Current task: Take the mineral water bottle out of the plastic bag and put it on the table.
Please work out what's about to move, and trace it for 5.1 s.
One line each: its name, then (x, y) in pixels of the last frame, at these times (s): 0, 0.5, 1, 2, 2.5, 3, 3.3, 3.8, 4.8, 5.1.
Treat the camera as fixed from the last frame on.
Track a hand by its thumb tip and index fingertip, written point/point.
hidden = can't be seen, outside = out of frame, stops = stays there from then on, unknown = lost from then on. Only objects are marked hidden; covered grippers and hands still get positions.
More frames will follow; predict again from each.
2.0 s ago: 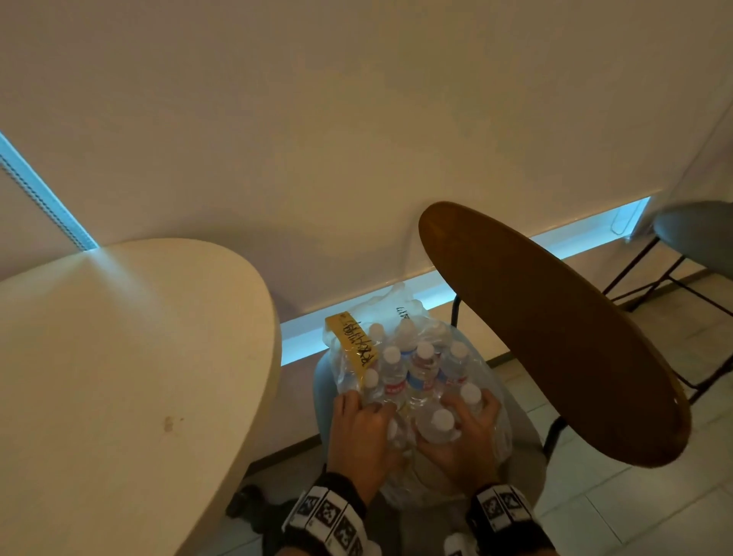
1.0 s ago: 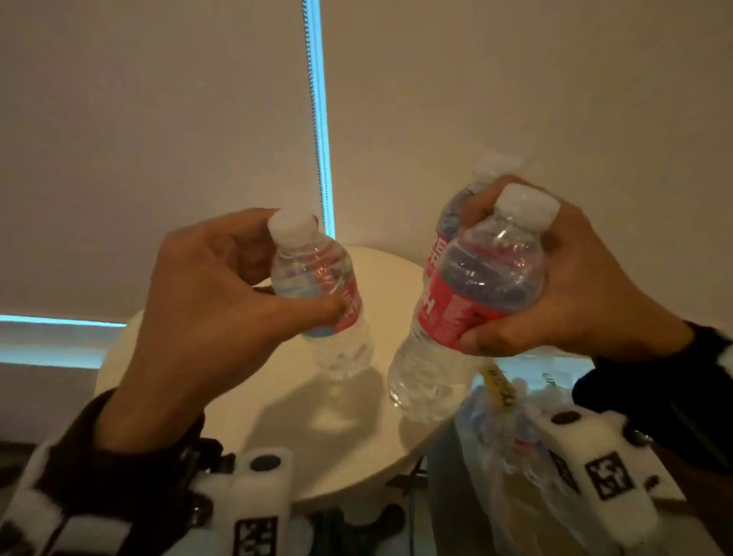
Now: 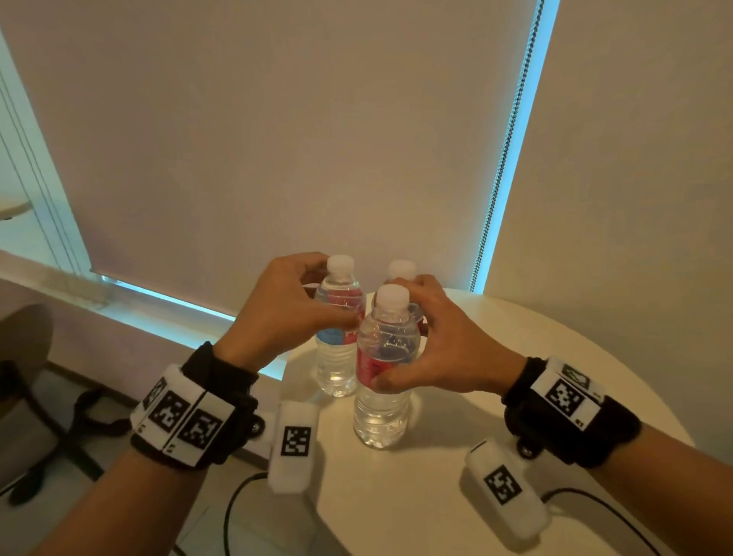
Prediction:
water bottle with red and blue label: (339, 329) (353, 305) stops
water bottle with red and blue label: (386, 369) (406, 344) stops
water bottle with red and blue label: hidden hidden hidden outside outside outside outside (483, 412) (458, 402) (458, 402)
water bottle with red and blue label: hidden hidden hidden outside outside outside outside (574, 371) (601, 370) (601, 370)
left hand: (362, 319)/(353, 276) (322, 306)/(294, 257) outside outside outside outside outside (520, 410)/(484, 299) (656, 455)/(612, 403) outside
right hand: (373, 383)/(370, 308) (399, 400)/(401, 297) outside outside outside outside outside (488, 355)/(510, 286) (650, 379)/(656, 335) outside

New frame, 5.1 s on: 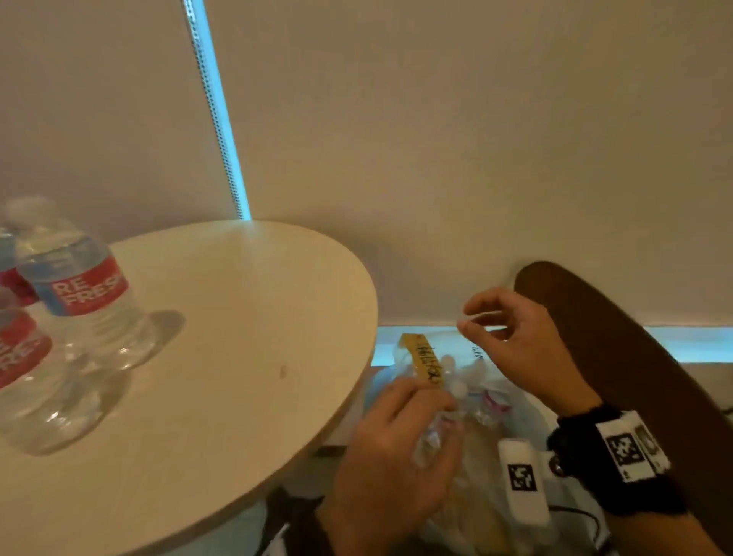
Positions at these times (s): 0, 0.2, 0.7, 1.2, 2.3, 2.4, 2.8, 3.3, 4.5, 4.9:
water bottle with red and blue label: (440, 412) (440, 412) (436, 410) (458, 430) (294, 317) (230, 325) (103, 354) (94, 340) hidden hidden
water bottle with red and blue label: (463, 400) (463, 400) (465, 407) (484, 429) (390, 269) (328, 273) (194, 307) (179, 297) hidden hidden
water bottle with red and blue label: hidden hidden hidden (484, 383) hidden hidden hidden hidden (481, 383) (472, 393)
left hand: (459, 425)/(457, 406) (497, 442)/(517, 432) (459, 433)/(439, 406) (472, 434)/(455, 395) (360, 302)/(271, 230) (294, 303)/(204, 239) (142, 306)/(50, 271) (146, 311)/(35, 263) (503, 394)/(479, 379) (492, 395)/(474, 381)
right hand: (459, 326)/(467, 317) (482, 389)/(488, 383) (450, 410)/(452, 388) (468, 443)/(478, 409) (372, 267)/(380, 178) (305, 274)/(312, 183) (149, 300)/(171, 227) (134, 285)/(163, 219) (489, 414)/(504, 413) (495, 400)/(509, 400)

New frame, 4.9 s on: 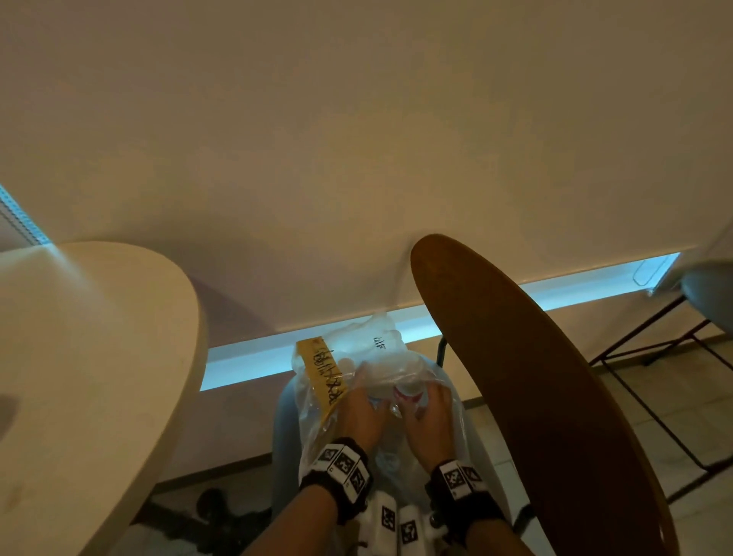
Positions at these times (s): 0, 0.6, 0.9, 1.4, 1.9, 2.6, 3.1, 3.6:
water bottle with red and blue label: (376, 392) (375, 427) (367, 447) (196, 446) outside outside outside outside
water bottle with red and blue label: (410, 392) (410, 427) (425, 442) (316, 367) outside outside outside outside
water bottle with red and blue label: (346, 378) (346, 378) (346, 378) hidden hidden hidden hidden (340, 400)
left hand: (391, 395)/(375, 380) (388, 433)/(380, 411) (384, 452)/(373, 418) (219, 477)/(146, 374) outside outside (254, 510)/(248, 487) (345, 433)/(354, 414)
right hand: (395, 400)/(420, 387) (395, 446)/(408, 412) (401, 457)/(418, 418) (276, 384)/(303, 297) outside outside (293, 367)/(301, 359) (331, 420)/(337, 422)

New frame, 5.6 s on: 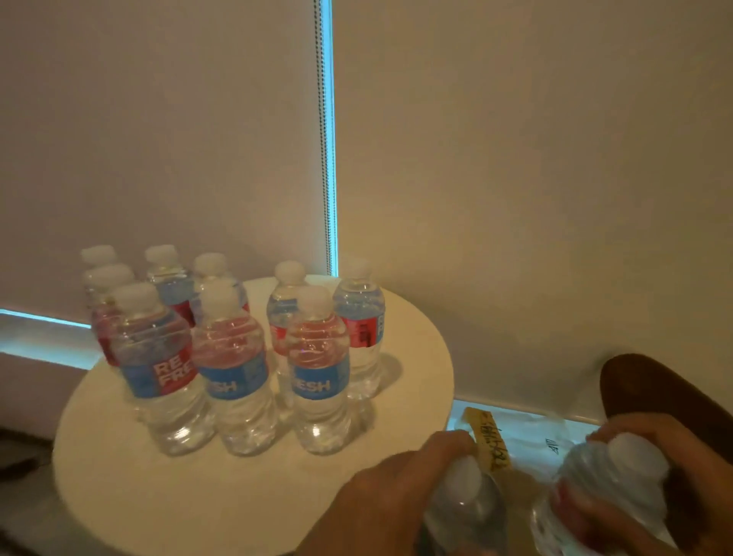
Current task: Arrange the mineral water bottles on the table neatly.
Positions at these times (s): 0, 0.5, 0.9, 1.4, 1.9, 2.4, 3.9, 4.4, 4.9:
water bottle with red and blue label: (101, 281) (101, 281) (101, 281) (101, 281) (101, 281) (101, 281) (55, 291) (73, 260) (229, 202)
water bottle with red and blue label: (360, 329) (360, 329) (360, 329) (360, 329) (360, 329) (360, 329) (300, 282) (305, 273) (318, 213)
water bottle with red and blue label: hidden hidden hidden (152, 159) (223, 215) (241, 223) stops
water bottle with red and blue label: hidden hidden hidden (238, 170) (274, 229) (279, 231) stops

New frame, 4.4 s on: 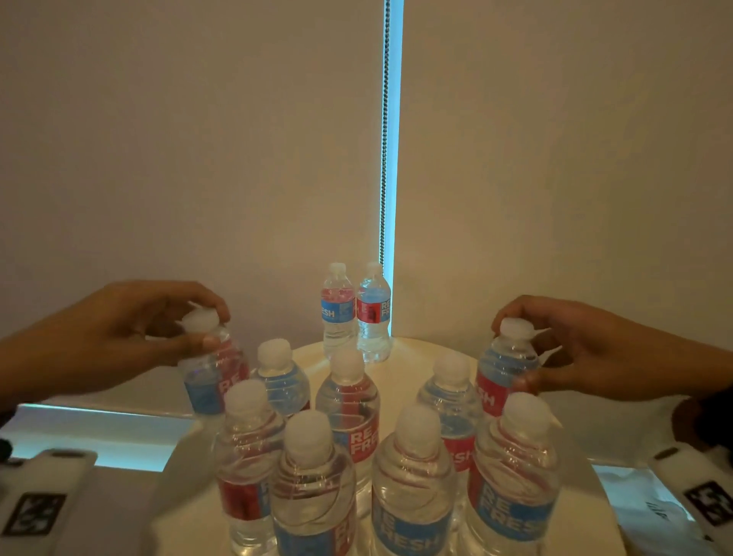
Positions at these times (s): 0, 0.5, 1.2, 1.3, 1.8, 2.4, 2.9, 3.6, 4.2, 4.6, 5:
water bottle with red and blue label: (215, 384) (363, 295) (409, 313) stops
water bottle with red and blue label: (281, 390) (281, 390) (281, 390) (281, 390) (281, 390) (281, 390) (281, 390) (295, 362) (333, 327) stops
water bottle with red and blue label: (450, 418) (450, 418) (450, 418) (450, 418) (450, 418) (450, 418) (450, 418) (428, 355) (373, 326) (370, 332) (371, 333)
water bottle with red and blue label: (506, 378) (460, 298) (443, 311) stops
left hand: (222, 347)/(228, 318) (372, 253)/(371, 245) (425, 280)/(418, 268) (425, 284)/(418, 273) (422, 282)/(419, 270) (389, 250)/(389, 234) (290, 341)/(316, 311) (300, 305)/(307, 304) (343, 280)/(334, 280) (340, 286)/(335, 284) (330, 284)/(324, 272)
right hand: (515, 384)/(493, 337) (459, 284)/(461, 257) (433, 297)/(440, 275) (435, 297)/(440, 274) (439, 300)/(440, 273) (450, 285)/(455, 248) (477, 386)/(426, 338) (434, 306)/(417, 300) (367, 284)/(376, 284) (359, 292)/(369, 292) (381, 287)/(386, 273)

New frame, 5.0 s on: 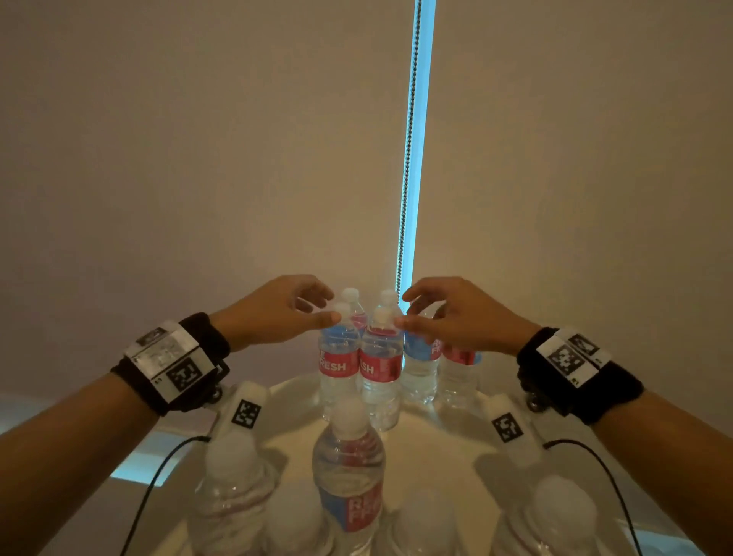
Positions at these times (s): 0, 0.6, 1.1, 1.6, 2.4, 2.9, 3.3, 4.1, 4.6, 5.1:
water bottle with red and blue label: (233, 504) (233, 504) (230, 555) (279, 396) (435, 376) (436, 367) (446, 417) stops
water bottle with red and blue label: (349, 481) (349, 481) (349, 481) (349, 481) (349, 481) (349, 481) (349, 481) (352, 476) (330, 431) (331, 384)
water bottle with red and blue label: (424, 527) (424, 527) (424, 527) (424, 527) (424, 527) (424, 527) (424, 527) outside (422, 482) (380, 387)
water bottle with red and blue label: (555, 522) (555, 522) outside (525, 466) (480, 380) (476, 371) (490, 400) stops
left hand: (342, 314)/(336, 299) (193, 445)/(249, 393) outside/(266, 441) (285, 364)/(295, 324) (458, 346)/(453, 324) (447, 333)/(440, 312) (427, 314)/(422, 294) (344, 436)/(377, 390) (336, 378)/(347, 367) (345, 330)/(330, 322)
right hand: (396, 321)/(402, 304) (624, 484)/(527, 421) outside/(530, 508) (544, 460)/(518, 367) (467, 363)/(475, 325) (458, 355)/(466, 316) (478, 368)/(493, 317) outside/(363, 476) (410, 518)/(391, 404) (362, 388)/(369, 317)

